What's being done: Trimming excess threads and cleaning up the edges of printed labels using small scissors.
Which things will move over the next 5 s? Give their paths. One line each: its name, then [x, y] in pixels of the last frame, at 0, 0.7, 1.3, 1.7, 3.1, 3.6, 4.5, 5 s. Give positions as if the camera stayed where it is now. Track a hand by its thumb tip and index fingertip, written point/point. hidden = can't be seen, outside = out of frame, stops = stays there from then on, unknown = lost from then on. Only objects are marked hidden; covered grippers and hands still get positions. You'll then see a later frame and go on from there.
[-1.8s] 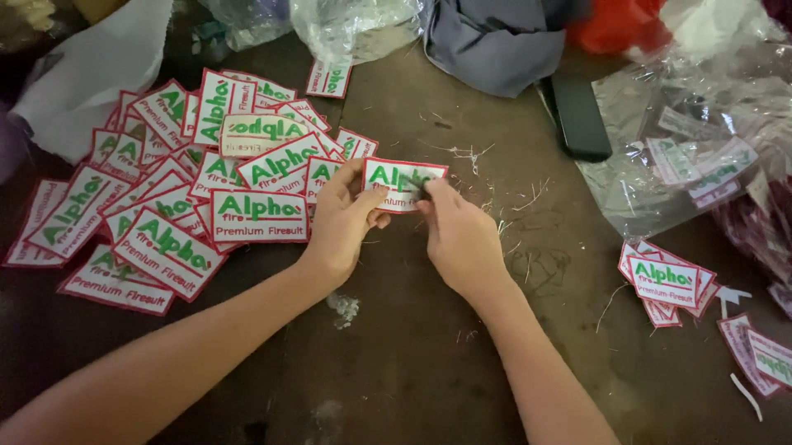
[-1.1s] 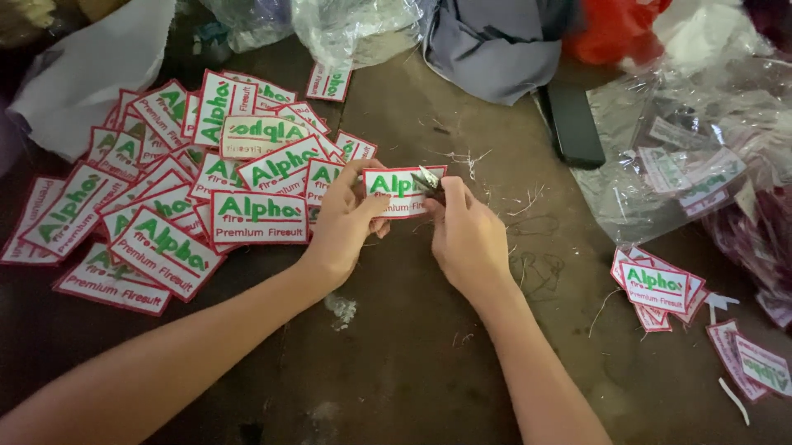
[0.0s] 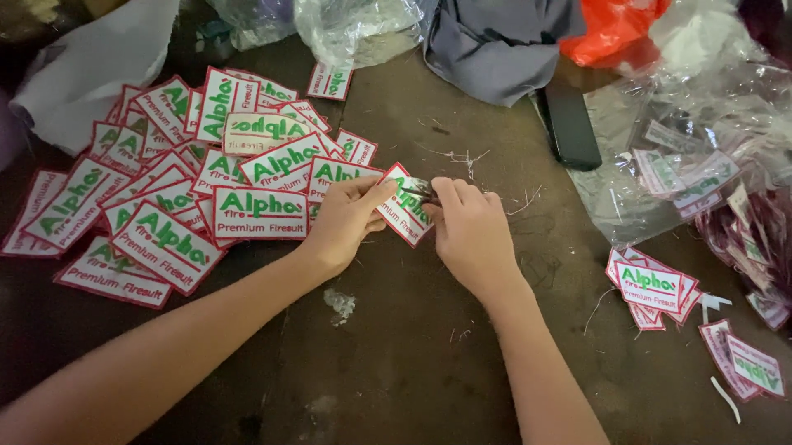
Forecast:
red-bordered white Alpha label: [406, 204] [414, 176] [427, 159] [432, 156] [437, 169] [438, 171] [440, 178] [443, 177]
small dark thread snips: [424, 193] [443, 184] [424, 190] stops
left hand: [392, 186]/[395, 183] [386, 176]/[396, 173] [401, 192]/[398, 163] [394, 197]/[403, 160] [395, 192]/[400, 178] [401, 192]/[405, 181] [398, 193]/[404, 178] [401, 194]/[407, 173]
right hand: [425, 208]/[434, 193] [433, 196]/[455, 187] [420, 210]/[441, 201] [422, 210]/[443, 206] [424, 206]/[436, 202] stops

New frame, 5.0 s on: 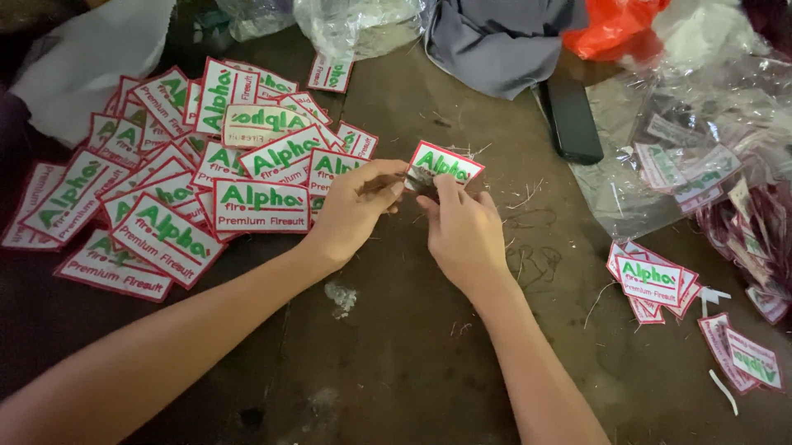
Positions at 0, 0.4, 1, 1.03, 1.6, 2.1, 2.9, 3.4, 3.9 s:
red-bordered white Alpha label: [443, 169] [444, 171] [441, 168] [441, 168] [442, 170] [433, 171] [425, 167] [424, 165] [421, 161]
left hand: [401, 187]/[407, 165] [398, 186]/[406, 165] [394, 185]/[405, 166] [395, 185]/[405, 166] [398, 187]/[407, 165] [396, 183]/[407, 160] [393, 178]/[397, 163] [392, 176]/[398, 166] [400, 180]/[401, 181]

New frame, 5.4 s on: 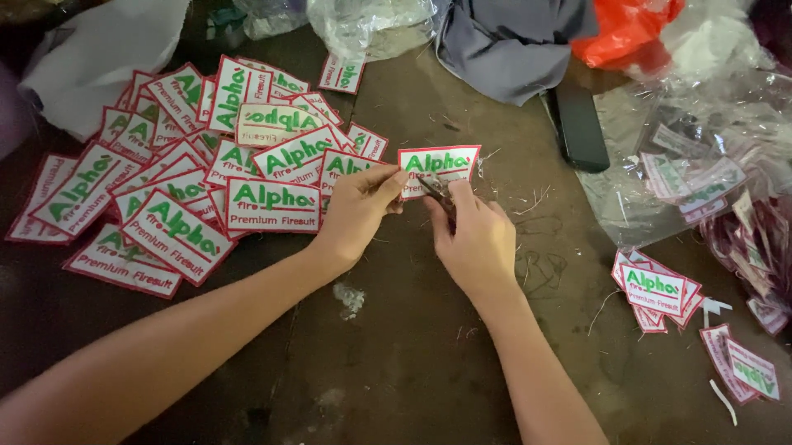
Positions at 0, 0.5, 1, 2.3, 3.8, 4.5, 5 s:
right hand: [424, 202]/[449, 207] [425, 202]/[450, 207] [423, 202]/[446, 207] [426, 204]/[446, 204] [442, 195]/[451, 199] [429, 202]/[449, 205] [436, 197]/[455, 200]

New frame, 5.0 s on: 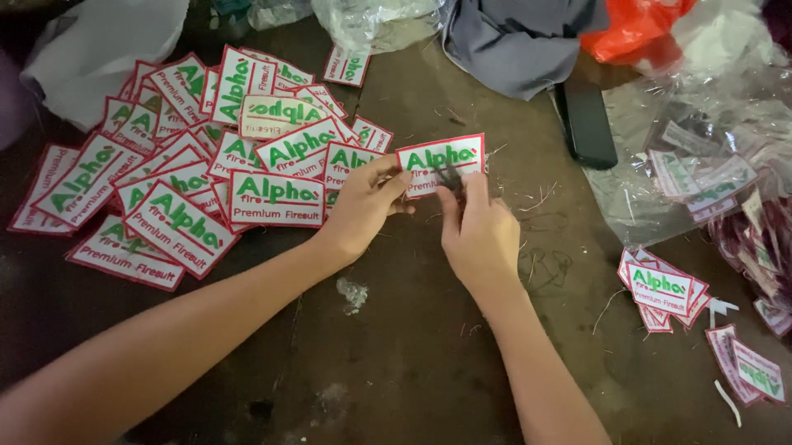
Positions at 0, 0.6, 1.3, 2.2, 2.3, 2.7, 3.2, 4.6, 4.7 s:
right hand: [442, 192]/[460, 196] [434, 195]/[459, 196] [434, 194]/[453, 196] [441, 193]/[459, 195] [444, 192]/[466, 194] [436, 194]/[465, 194] [433, 192]/[456, 192] [428, 198]/[450, 200] [427, 197]/[449, 201]

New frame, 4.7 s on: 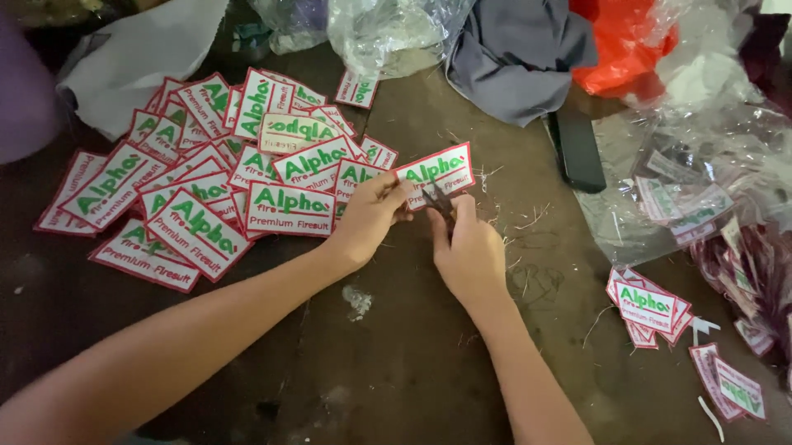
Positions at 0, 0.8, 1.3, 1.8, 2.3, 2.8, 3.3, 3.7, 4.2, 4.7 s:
red-bordered white Alpha label: [436, 177] [439, 173] [438, 174] [438, 175] [437, 182] [437, 186] [438, 184] [435, 182] [412, 178] [415, 166]
left hand: [407, 185]/[414, 181] [418, 195]/[421, 181] [417, 192]/[421, 181] [415, 190]/[416, 177] [415, 190]/[417, 185] [415, 189]/[419, 191] [415, 192]/[413, 200] [415, 192]/[415, 190] [399, 179]/[372, 156] [408, 176]/[399, 167]

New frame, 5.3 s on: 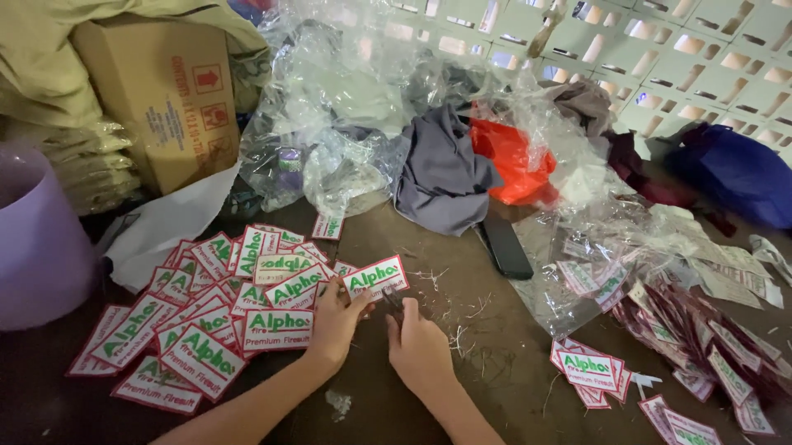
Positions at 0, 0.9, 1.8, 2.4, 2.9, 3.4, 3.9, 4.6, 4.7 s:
red-bordered white Alpha label: [376, 279] [377, 279] [391, 293] [369, 273] stops
small dark thread snips: [394, 302] [395, 301] [434, 295] [416, 292] [404, 300] [399, 302] [416, 290] [401, 296] [402, 295]
left hand: [369, 289]/[339, 273] [370, 288]/[367, 285] [377, 290]/[366, 292] [376, 289]/[370, 307] [370, 285]/[377, 291] stops
right hand: [390, 320]/[401, 315] [393, 315]/[399, 315] [417, 296]/[419, 309] [406, 307]/[419, 295] [402, 308]/[415, 313] [398, 310]/[412, 319] [413, 301]/[420, 309] [401, 310]/[413, 311] [401, 309]/[413, 310]

